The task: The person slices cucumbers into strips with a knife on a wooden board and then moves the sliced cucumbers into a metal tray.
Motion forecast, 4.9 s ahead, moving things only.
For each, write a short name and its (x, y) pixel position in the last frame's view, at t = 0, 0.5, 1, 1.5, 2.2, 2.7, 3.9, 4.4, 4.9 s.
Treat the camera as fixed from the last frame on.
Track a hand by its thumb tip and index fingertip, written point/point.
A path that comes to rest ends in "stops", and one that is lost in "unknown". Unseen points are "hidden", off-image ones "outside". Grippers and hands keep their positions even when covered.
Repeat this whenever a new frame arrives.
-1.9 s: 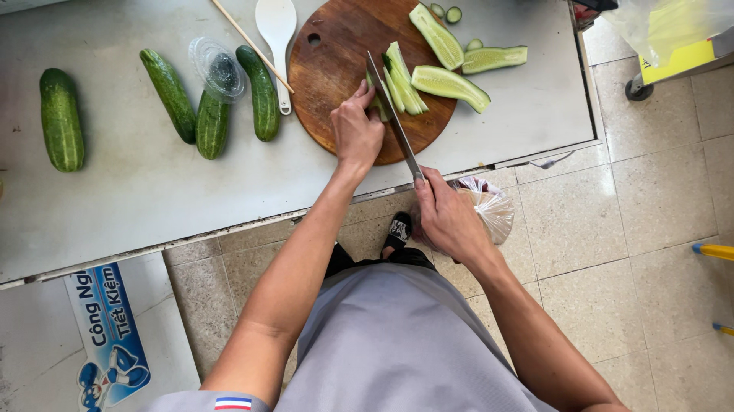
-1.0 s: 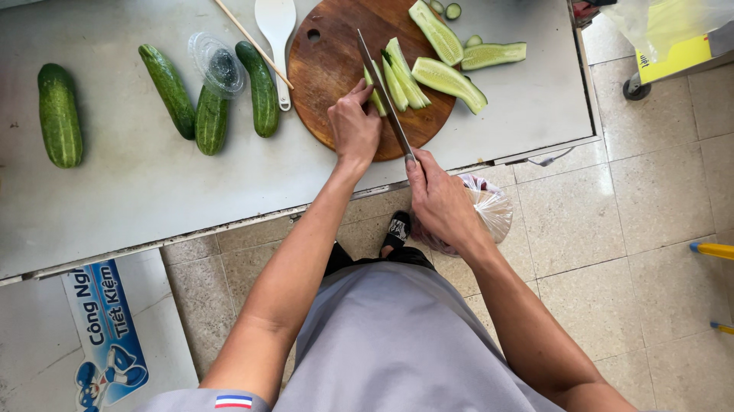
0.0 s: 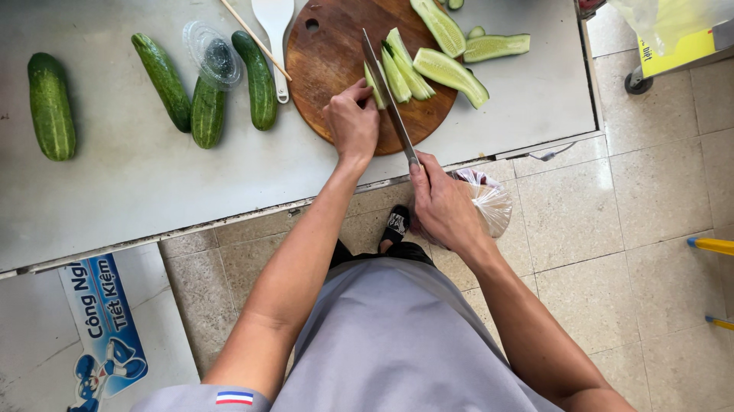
kitchen knife: (396, 117) (389, 111) (386, 107) (415, 114) (418, 110) (395, 112) (397, 120) (389, 122) (392, 109)
cucumber half: (452, 74) (452, 74) (452, 74) (452, 74) (407, 39) (365, 102) (364, 100) stops
left hand: (372, 95)/(372, 84) (372, 91)/(370, 82) (371, 94)/(370, 83) (396, 45)/(403, 22) (396, 55)/(421, 42) (367, 98)/(353, 67) (362, 97)/(365, 71) (362, 95)/(367, 73) (358, 91)/(361, 68)
right hand: (415, 165)/(416, 155) (407, 160)/(410, 151) (399, 153)/(404, 144) (428, 164)/(427, 154) (434, 149)/(426, 149) (406, 157)/(406, 144) (408, 167)/(408, 161) (404, 169)/(406, 158) (405, 157)/(410, 147)

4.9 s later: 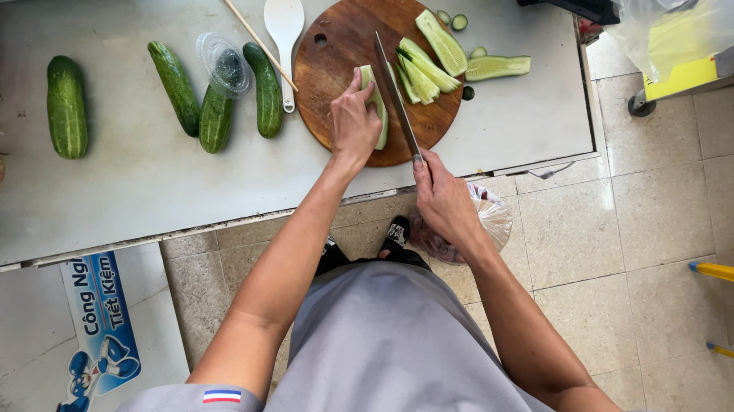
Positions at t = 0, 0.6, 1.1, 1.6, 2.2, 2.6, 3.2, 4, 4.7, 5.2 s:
kitchen knife: (404, 118) (397, 132) (402, 124) (396, 126) (398, 118) (389, 113) (401, 140) (383, 104) (395, 116) (389, 125)
cucumber half: (375, 106) (373, 109) (376, 111) (377, 113) (373, 103) (375, 103) (371, 101) stops
right hand: (417, 163)/(422, 153) (411, 173)/(414, 163) (418, 170)/(420, 160) (411, 164)/(413, 162) (414, 159)/(417, 156) (405, 161)/(408, 155) (420, 179)/(421, 169) (395, 145)/(400, 139) (408, 163)/(413, 158) (404, 165)/(407, 157)

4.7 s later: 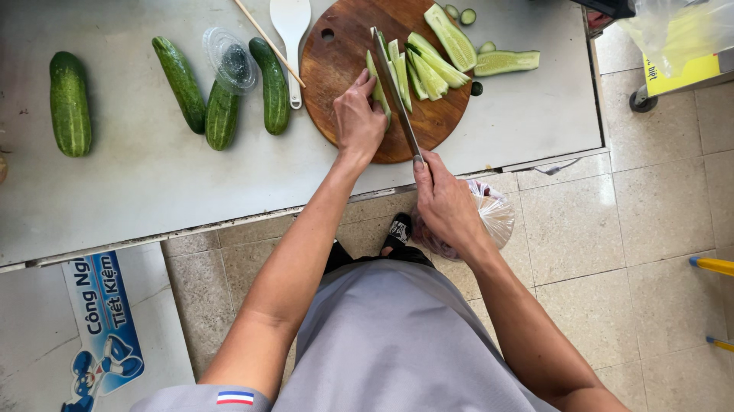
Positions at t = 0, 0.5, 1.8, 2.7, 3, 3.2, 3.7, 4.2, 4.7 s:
kitchen knife: (404, 117) (397, 125) (392, 106) (392, 120) (393, 114) (390, 106) (390, 114) (382, 109) (390, 116)
left hand: (376, 101)/(375, 76) (378, 100)/(378, 78) (377, 103)/(377, 83) (376, 101)/(375, 87) (378, 106)/(376, 89) (375, 104)/(373, 92) (371, 99)/(368, 91) stops
right hand: (417, 165)/(420, 159) (412, 167)/(414, 158) (404, 148)/(405, 144) (411, 167)/(411, 159) (408, 160)/(409, 153) (406, 145)/(406, 134) (406, 161)/(406, 154) (399, 154)/(400, 147) (406, 164)/(410, 152)

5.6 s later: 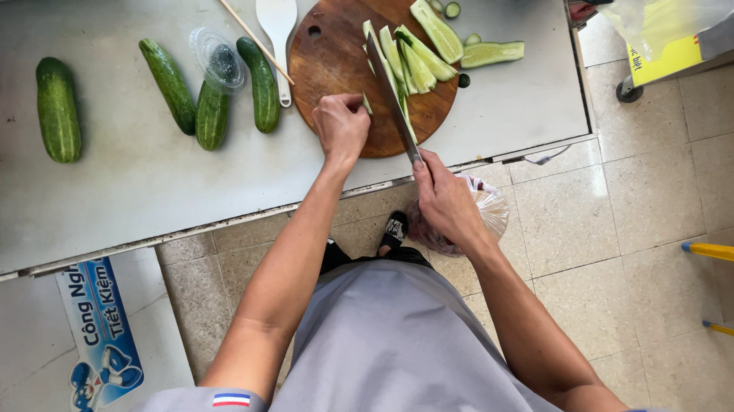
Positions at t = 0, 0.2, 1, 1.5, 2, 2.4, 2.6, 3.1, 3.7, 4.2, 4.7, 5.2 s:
kitchen knife: (401, 120) (416, 104) (418, 118) (356, 117) (339, 126) (348, 145) (343, 125) (345, 137) (356, 144) (346, 137) (347, 129) (347, 139)
cucumber half: (367, 104) (384, 75) hidden hidden hidden hidden hidden hidden hidden hidden hidden hidden
cucumber half: (492, 54) (492, 54) outside (324, 106) (323, 107) (329, 110) (332, 110) (333, 115) stops
pile of cucumber strips: (411, 62) (418, 63) (389, 74) stops
left hand: (364, 105)/(364, 95) (379, 64)/(386, 47) (462, 4)/outside (319, 109)/(320, 88) (324, 106)/(321, 89) (328, 108)/(325, 93) (325, 114)/(328, 94) (334, 107)/(332, 100) (327, 119)/(332, 99) (335, 109)/(331, 102) (328, 122)/(334, 103) (330, 121)/(330, 103)
right hand: (419, 164)/(419, 152) (428, 149)/(426, 135) (445, 150)/(435, 155) (372, 160)/(375, 146) (355, 172)/(362, 153) (358, 185)/(367, 166) (358, 171)/(365, 159) (361, 181)/(368, 167) (372, 184)/(378, 169) (362, 182)/(369, 168) (363, 174)/(368, 163) (366, 182)/(371, 168)

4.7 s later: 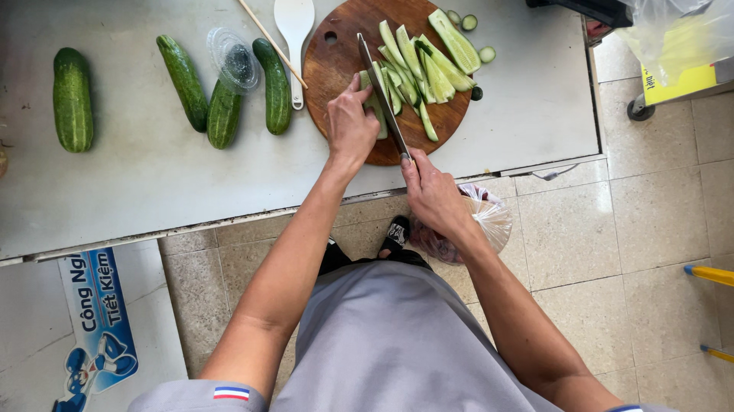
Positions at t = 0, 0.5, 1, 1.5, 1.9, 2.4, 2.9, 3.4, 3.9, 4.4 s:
kitchen knife: (391, 118) (393, 128) (393, 129) (396, 132) (391, 120) (391, 120) (405, 133) (389, 126) (393, 131) (379, 119)
right hand: (405, 162)/(406, 153) (410, 170)/(411, 158) (413, 175)/(413, 161) (412, 173)/(414, 160) (407, 164)/(409, 150) (408, 164)/(409, 155) (420, 172)/(421, 164) (408, 169)/(409, 157) (410, 174)/(412, 162) (395, 160)/(398, 148)

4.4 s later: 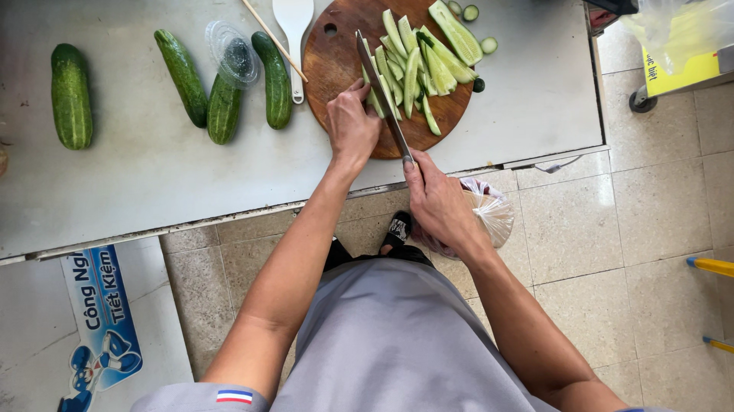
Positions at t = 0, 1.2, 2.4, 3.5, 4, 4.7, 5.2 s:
kitchen knife: (391, 118) (389, 118) (389, 107) (410, 105) (401, 111) (419, 91) (394, 100)
cucumber half: (456, 33) (456, 33) (456, 33) (524, 8) (519, 3) (381, 78) (374, 83)
pile of cucumber strips: (420, 64) (420, 64) (420, 64) (420, 64) (420, 64) (446, 51) (432, 44)
left hand: (376, 99)/(373, 87) (375, 97)/(365, 87) (370, 93)/(367, 80) outside (467, 10)/outside (355, 86)/(382, 80) (365, 76)/(357, 48)
right hand: (407, 162)/(409, 148) (406, 162)/(408, 152) (399, 154)/(402, 139) (432, 148)/(423, 146) (419, 149)/(414, 146) (425, 138)/(424, 130) (405, 149)/(406, 139)

